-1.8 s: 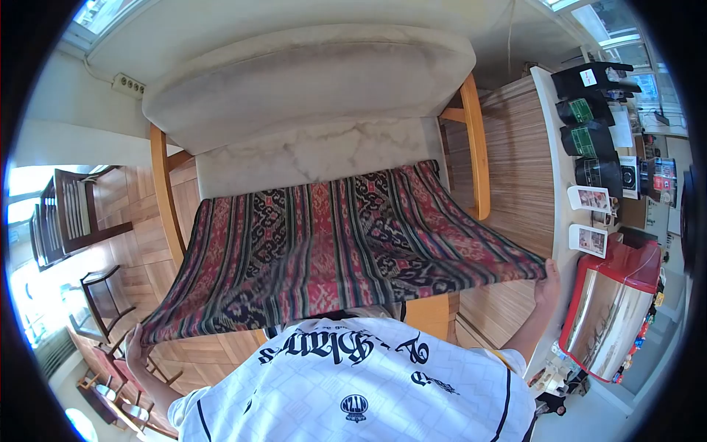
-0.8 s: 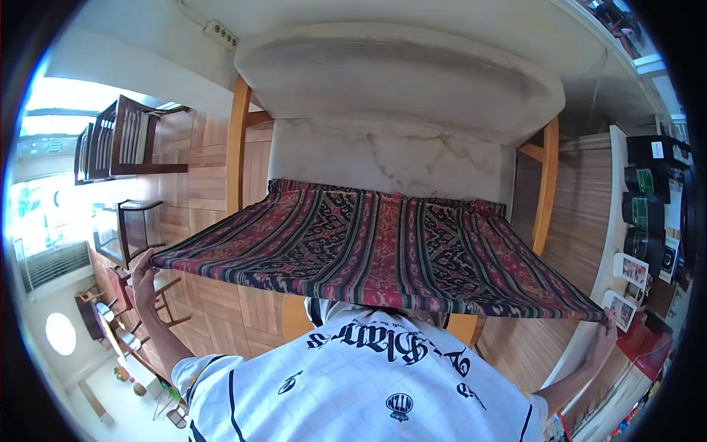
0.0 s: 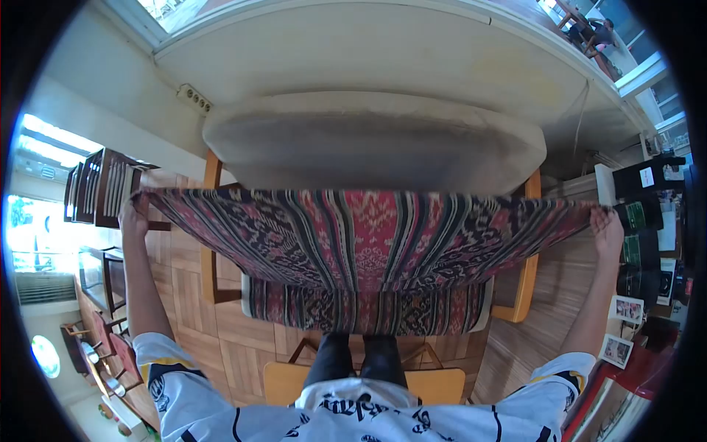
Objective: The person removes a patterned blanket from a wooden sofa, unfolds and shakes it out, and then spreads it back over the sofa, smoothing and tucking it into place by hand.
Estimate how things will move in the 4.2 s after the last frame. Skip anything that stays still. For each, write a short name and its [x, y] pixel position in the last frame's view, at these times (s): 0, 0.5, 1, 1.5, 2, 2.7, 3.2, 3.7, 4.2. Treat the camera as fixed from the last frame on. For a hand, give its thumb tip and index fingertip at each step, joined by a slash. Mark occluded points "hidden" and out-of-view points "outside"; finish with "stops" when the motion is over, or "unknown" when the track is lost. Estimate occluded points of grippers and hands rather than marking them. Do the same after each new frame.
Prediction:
red and black patterned blanket: [370, 263] [368, 207] [368, 200] [382, 215] [380, 223] [381, 215] [363, 225] [366, 222] [367, 218]
left hand: [133, 194]/[139, 189] [167, 123]/[170, 116] [214, 109]/[210, 107] [200, 132]/[193, 130] [190, 157]/[193, 165] [183, 147]/[185, 147] [189, 138]/[186, 142] [199, 139]/[189, 148] [186, 147]/[183, 152]
right hand: [611, 210]/[604, 206] [584, 156]/[578, 148] [537, 142]/[539, 140] [554, 171]/[558, 170] [545, 180]/[544, 190] [551, 161]/[557, 164] [566, 161]/[571, 164] [560, 164]/[565, 170] [548, 163]/[550, 164]

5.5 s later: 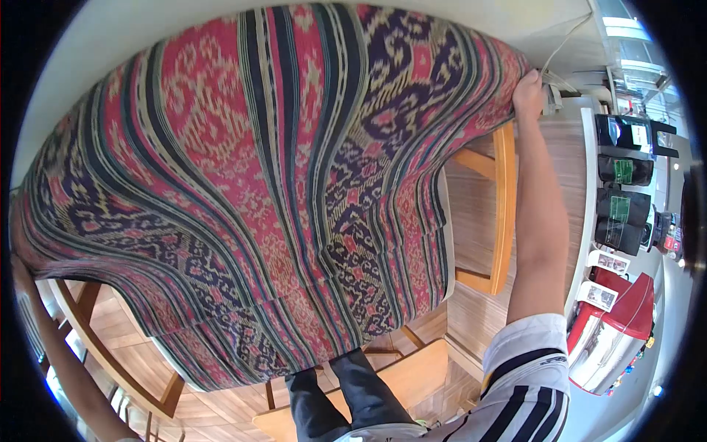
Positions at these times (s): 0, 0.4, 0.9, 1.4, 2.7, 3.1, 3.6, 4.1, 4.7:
red and black patterned blanket: [260, 204] [265, 224] [279, 246] [287, 254] [281, 246] [284, 256] [291, 262] stops
right hand: [534, 71]/[536, 73] [447, 180]/[463, 169] [449, 221]/[461, 222] [422, 293]/[432, 289] [437, 338]/[444, 337] [432, 334]/[446, 330] [419, 282]/[425, 281] [419, 290]/[424, 281] [431, 283]/[448, 274]

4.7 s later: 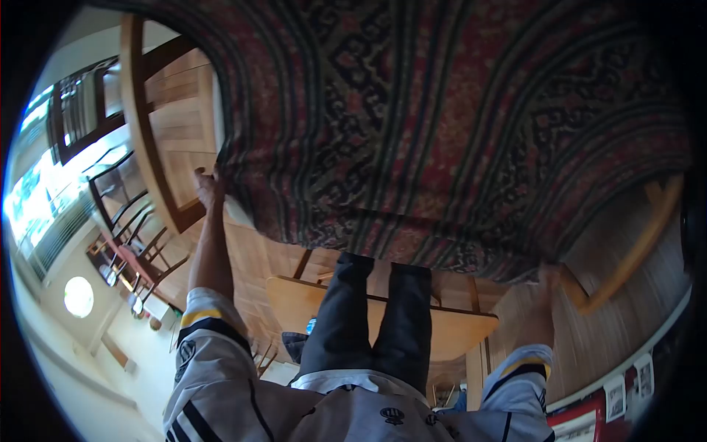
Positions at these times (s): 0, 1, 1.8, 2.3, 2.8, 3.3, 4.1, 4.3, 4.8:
red and black patterned blanket: [453, 127] [437, 114] [417, 104] [417, 102] [434, 110] [422, 105] [438, 106] [432, 109] [427, 119]
left hand: [214, 166]/[204, 170] [232, 100]/[210, 99] [257, 54]/[244, 54] [235, 147]/[217, 150] [252, 217]/[246, 214] [269, 56]/[250, 47] [267, 49]/[240, 30] [283, 50]/[264, 36] [387, 64]/[381, 38]
right hand: [542, 257]/[557, 261] [527, 207]/[539, 202] [519, 105]/[540, 97] [513, 101]/[539, 91] unknown

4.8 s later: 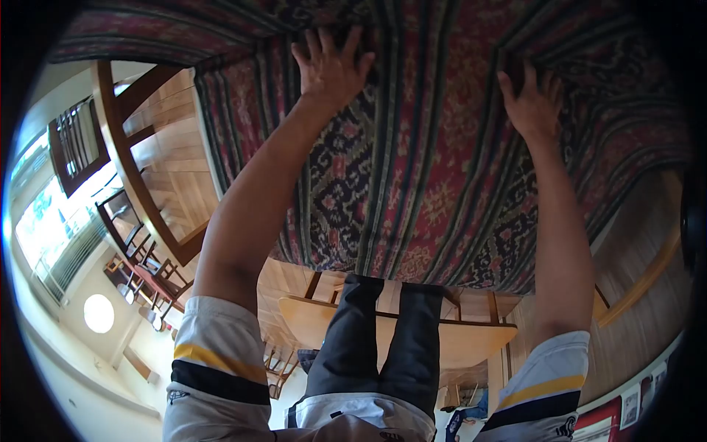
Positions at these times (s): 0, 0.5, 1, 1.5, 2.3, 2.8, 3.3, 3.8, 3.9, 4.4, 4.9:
red and black patterned blanket: [425, 116] [446, 111] [443, 108] [440, 101] [431, 104] [440, 114] [427, 127] [427, 159] [427, 159] [425, 161] [422, 162]
left hand: [368, 54]/[356, 24] [453, 70]/[446, 37] [482, 82]/[472, 41] [487, 81]/[474, 40] [485, 83]/[474, 39] [395, 137]/[374, 114] [262, 242]/[251, 236] [244, 219]/[249, 211] [243, 214]/[249, 206] [290, 290]/[288, 287] [268, 325]/[259, 322]
right hand: [505, 75]/[529, 57] [526, 94]/[548, 73] [592, 117]/[614, 116] [618, 138]/[636, 142] [632, 160]/[636, 160] [555, 277]/[557, 281] [563, 292]/[559, 289] [595, 284]/[589, 278] [609, 268]/[600, 262] [524, 314]/[527, 311] [532, 335]/[527, 333]

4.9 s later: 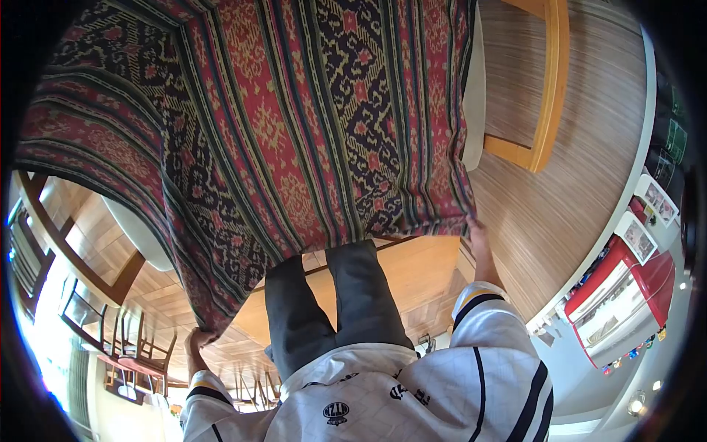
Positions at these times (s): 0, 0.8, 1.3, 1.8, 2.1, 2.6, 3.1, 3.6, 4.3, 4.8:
red and black patterned blanket: [265, 116] [269, 122] [270, 113] [270, 115] [266, 109] [258, 87] [257, 78] [248, 69] [242, 70] [257, 85]
left hand: [214, 329]/[208, 332] [190, 321]/[191, 319] [179, 278]/[170, 280] [164, 231]/[165, 231] [142, 252]/[146, 256] [129, 209]/[116, 212] [118, 116]/[108, 113] [116, 101]/[93, 103] [99, 102]/[71, 113] [131, 72]/[99, 85]
right hand: [468, 218]/[465, 220] [489, 201]/[497, 207] [464, 173]/[470, 173] [452, 119]/[458, 117] [466, 131]/[473, 127] [420, 10]/[439, 3] outside outside outside outside

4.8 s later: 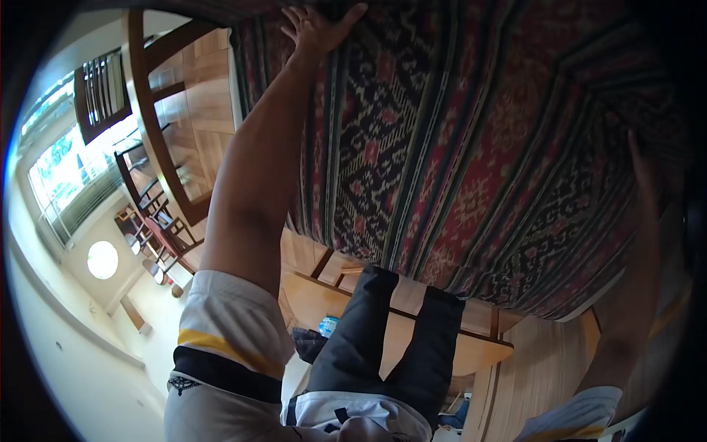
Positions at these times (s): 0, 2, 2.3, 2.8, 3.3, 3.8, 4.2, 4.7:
red and black patterned blanket: [481, 138] [493, 51] stops
left hand: [362, 12]/outside [248, 223]/[244, 225] [271, 299]/[263, 297] [294, 352]/[297, 349] [176, 271]/[183, 266] [119, 226]/[123, 214] [119, 232]/[121, 219] [149, 262]/[150, 253]
right hand: [635, 141]/[646, 140] [562, 336]/[564, 326] [501, 356]/[505, 358] [482, 397]/[483, 393] [343, 370]/[346, 366] [275, 330]/[276, 325] [221, 277]/[219, 274] [225, 304]/[226, 299]

